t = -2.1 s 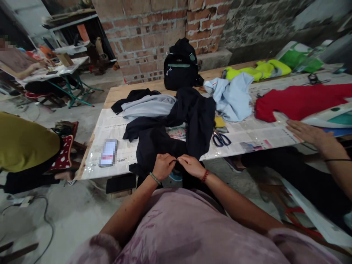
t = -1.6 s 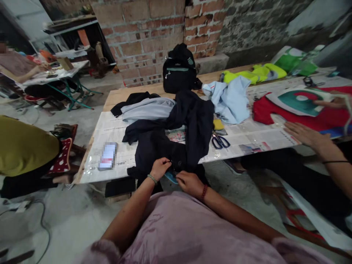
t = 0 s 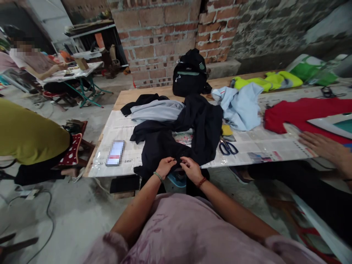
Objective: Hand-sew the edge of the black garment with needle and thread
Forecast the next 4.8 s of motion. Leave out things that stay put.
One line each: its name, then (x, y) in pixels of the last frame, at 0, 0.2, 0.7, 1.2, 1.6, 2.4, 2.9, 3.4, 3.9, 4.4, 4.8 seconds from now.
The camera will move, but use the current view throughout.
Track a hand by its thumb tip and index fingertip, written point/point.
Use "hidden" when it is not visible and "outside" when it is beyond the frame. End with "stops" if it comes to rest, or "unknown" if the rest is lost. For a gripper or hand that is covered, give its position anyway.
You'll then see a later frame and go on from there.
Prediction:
sewing needle with thread: (180, 162) (178, 161) hidden hidden hidden hidden hidden (185, 148) (191, 156) (179, 173) (178, 171)
left hand: (178, 161)/(178, 163) (178, 162)/(178, 163) (177, 164)/(179, 164) (177, 163)/(178, 164) (177, 163)/(178, 164) (179, 166)/(179, 166) (179, 165)/(180, 165) (179, 165)/(179, 167) (179, 170)/(180, 164) (175, 171)/(176, 169) (175, 170)/(175, 169)
right hand: (182, 164)/(180, 160) (180, 162)/(178, 161) (180, 163)/(176, 164) (179, 162)/(176, 164) (178, 162)/(174, 163) (178, 155)/(177, 156) (182, 151)/(181, 151) (188, 157)/(183, 157) (193, 158)/(190, 157) (181, 176)/(181, 179) (180, 174)/(180, 178)

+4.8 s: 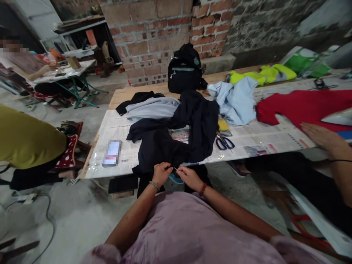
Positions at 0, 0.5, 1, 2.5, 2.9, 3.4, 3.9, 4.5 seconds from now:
sewing needle with thread: (175, 169) (175, 169) (175, 169) (173, 167) (172, 165) (175, 166) (168, 147) (183, 155)
left hand: (172, 168)/(173, 167) (172, 168)/(172, 166) (172, 168)/(172, 167) (170, 167)/(172, 167) (170, 166)/(172, 166) (172, 167)/(175, 166) (170, 166)/(173, 165) (180, 156)/(184, 155)
right hand: (177, 172)/(177, 175) (177, 171)/(176, 174) (177, 171)/(176, 174) (175, 168)/(173, 171) (175, 167)/(173, 169) (176, 166)/(176, 171) (175, 150)/(169, 148) (184, 154)/(183, 154)

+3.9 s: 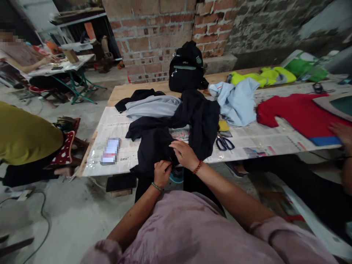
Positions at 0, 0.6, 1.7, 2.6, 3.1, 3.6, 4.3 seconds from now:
sewing needle with thread: (169, 146) (184, 154) (180, 159) (184, 150) (185, 145) (187, 147) (189, 148)
left hand: (171, 165)/(173, 164) (181, 156)/(185, 155) (178, 162)/(181, 162) (178, 163)/(180, 163) (178, 163)/(180, 164) (179, 164)/(180, 163) (137, 153)/(144, 150)
right hand: (176, 149)/(170, 147) (185, 153)/(184, 153) (181, 157)/(181, 157) (185, 147)/(185, 149) (187, 147)/(184, 146) (186, 167)/(184, 163) (190, 157)/(190, 154)

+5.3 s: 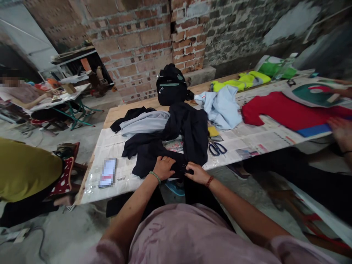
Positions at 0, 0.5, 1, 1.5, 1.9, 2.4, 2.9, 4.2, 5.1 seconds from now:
sewing needle with thread: (185, 166) (186, 167) (186, 161) (172, 168) (177, 173) (177, 173) hidden (174, 171) (173, 171)
left hand: (174, 173)/(176, 163) (176, 172)/(177, 171) (174, 175)/(175, 174) (171, 176)/(174, 176) (170, 176)/(174, 176) (171, 176)/(175, 176) (172, 176)/(175, 176) (171, 173)/(172, 172) (171, 173)/(172, 172)
right hand: (186, 174)/(188, 172) (186, 174)/(188, 172) (186, 168)/(186, 169) (176, 167)/(174, 168) (181, 173)/(178, 175) (181, 172)/(176, 174) (180, 172)/(177, 176) (175, 167)/(176, 169) (172, 168)/(174, 171)

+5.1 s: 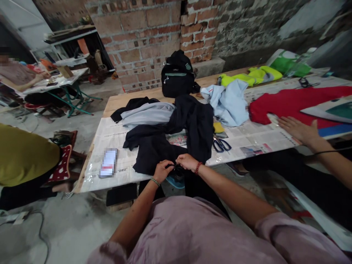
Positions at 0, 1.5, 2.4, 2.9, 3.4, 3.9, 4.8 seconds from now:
right hand: (175, 161)/(177, 164) (179, 167)/(177, 165) (175, 163)/(174, 165) (175, 165)/(171, 166) (174, 165)/(171, 166) (175, 165)/(172, 167) (177, 161)/(175, 162)

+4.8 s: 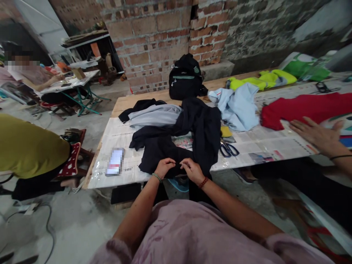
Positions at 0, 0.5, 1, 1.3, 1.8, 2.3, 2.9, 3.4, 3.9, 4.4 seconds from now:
sewing needle with thread: (181, 166) (181, 166) (181, 166) (181, 167) (181, 167) (177, 164) hidden hidden (183, 154) (178, 172)
right hand: (182, 163)/(181, 164) (183, 165)/(181, 165) (183, 164)/(182, 164) (183, 163)/(182, 164) (183, 163)/(182, 164) (178, 162)/(177, 162) (175, 160)/(171, 161) (177, 152)/(178, 152) (185, 156)/(182, 155) (182, 177)/(180, 180)

